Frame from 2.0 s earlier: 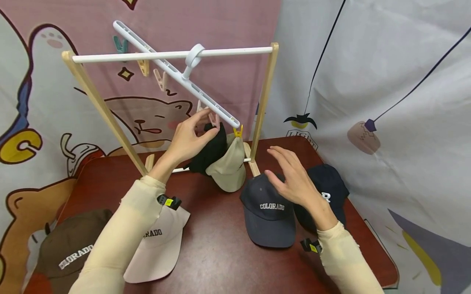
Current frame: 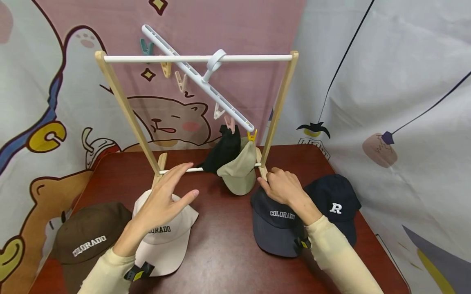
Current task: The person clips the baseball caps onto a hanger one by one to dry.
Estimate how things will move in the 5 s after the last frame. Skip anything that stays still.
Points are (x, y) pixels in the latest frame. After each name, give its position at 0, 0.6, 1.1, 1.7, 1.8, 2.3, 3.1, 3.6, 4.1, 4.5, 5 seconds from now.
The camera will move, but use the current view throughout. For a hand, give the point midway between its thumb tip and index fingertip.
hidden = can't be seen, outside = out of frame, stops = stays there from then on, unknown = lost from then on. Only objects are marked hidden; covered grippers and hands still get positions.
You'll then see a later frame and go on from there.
dark gray Colorado cap: (277, 220) (280, 217) (284, 200) (289, 176) (289, 176) (283, 187) (248, 197) (227, 197) (213, 184) (210, 178) (206, 175)
white hanger with colored clips: (202, 82) (202, 82) (202, 82) (202, 82) (202, 82) (202, 82) (202, 81) (206, 84) (215, 90) (216, 92) (217, 94)
left hand: (200, 178) (201, 177) (203, 176) (206, 163) (206, 154) (218, 118) (227, 109) (231, 111) (239, 117) (242, 121) (245, 121)
right hand: (270, 184) (286, 181) (302, 177) (313, 169) (313, 170) (308, 173) (270, 183) (247, 181) (231, 166) (227, 155) (220, 150)

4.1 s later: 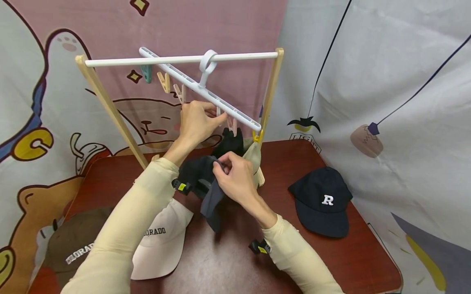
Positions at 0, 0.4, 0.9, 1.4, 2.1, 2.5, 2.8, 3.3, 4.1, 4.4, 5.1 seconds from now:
dark gray Colorado cap: (204, 183) (200, 177) (197, 174) (195, 164) (211, 166) (212, 165) (213, 164) (212, 166) (214, 165) (214, 163) (215, 159)
white hanger with colored clips: (201, 89) (203, 92) (204, 93) (205, 93) (203, 94) (206, 95) (207, 96) (206, 96) (208, 95) stops
left hand: (227, 116) (231, 120) (234, 119) (234, 121) (233, 119) (237, 118) (239, 114) stops
right hand: (222, 164) (217, 153) (211, 149) (214, 145) (233, 141) (235, 139) (234, 137) (235, 133) (234, 132) (234, 132) (235, 138)

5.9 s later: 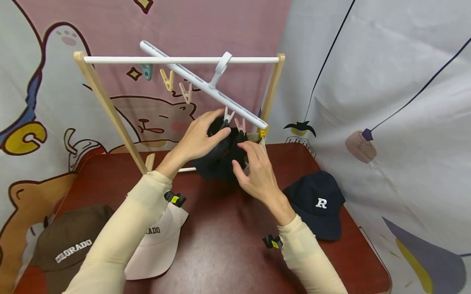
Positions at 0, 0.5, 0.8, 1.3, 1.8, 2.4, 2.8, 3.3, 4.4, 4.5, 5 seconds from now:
navy cap with letter R: (317, 204) (317, 204) (317, 204) (317, 204) (317, 204) (317, 204) (317, 204) (301, 206) (281, 212) (280, 213) (278, 219)
left hand: (231, 119) (218, 133) (215, 146) (212, 167) (210, 181) (210, 195) (205, 199) (191, 199) (182, 149) (184, 144) (187, 119)
right hand: (241, 152) (247, 161) (252, 168) (275, 174) (302, 171) (315, 169) (315, 171) (316, 175) (296, 186) (295, 187) (291, 197)

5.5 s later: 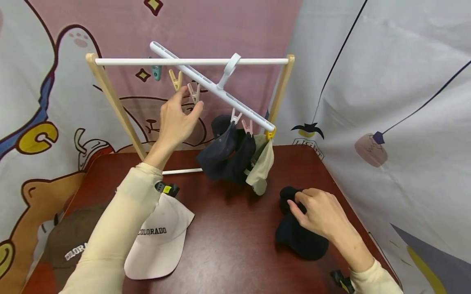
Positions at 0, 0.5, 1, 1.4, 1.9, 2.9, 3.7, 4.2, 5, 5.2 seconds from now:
navy cap with letter R: (299, 227) (293, 227) (281, 227) (272, 229) (246, 221) (198, 200) (188, 178) (192, 165) (190, 160) (191, 160)
white hanger with colored clips: (217, 90) (217, 90) (217, 89) (218, 91) (222, 96) (219, 98) stops
left hand: (200, 93) (204, 91) (202, 90) (202, 95) (205, 100) (203, 107) (202, 109) (206, 110) stops
right hand: (301, 207) (298, 211) (287, 213) (282, 219) (264, 213) (209, 176) (202, 142) (208, 130) (210, 126) (208, 126)

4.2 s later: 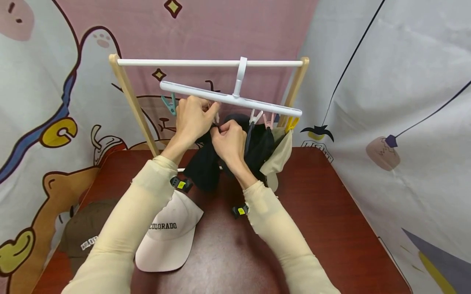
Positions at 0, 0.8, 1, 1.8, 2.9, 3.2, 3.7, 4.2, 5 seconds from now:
navy cap with letter R: (205, 163) (204, 158) (205, 158) (205, 159) (206, 159) (207, 158) (212, 153) (215, 150) (196, 137)
left hand: (220, 110) (220, 112) (221, 111) (223, 111) (222, 113) (222, 112) (225, 111) (223, 106) (211, 103)

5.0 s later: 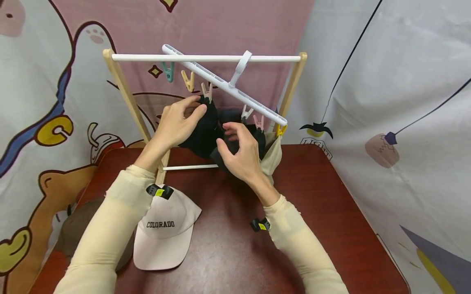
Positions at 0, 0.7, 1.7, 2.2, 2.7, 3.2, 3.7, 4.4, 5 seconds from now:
pale pink Colorado cap: (165, 228) (165, 228) (165, 228) (165, 228) (159, 228) (158, 229) (156, 230) (154, 223) (153, 191)
left hand: (207, 100) (191, 132) (167, 175) (167, 184) (168, 190) (167, 191) (166, 193) (163, 192) (163, 166)
right hand: (225, 132) (229, 149) (209, 145) (204, 126) (194, 94) (190, 82) (187, 74) (189, 71) (186, 79)

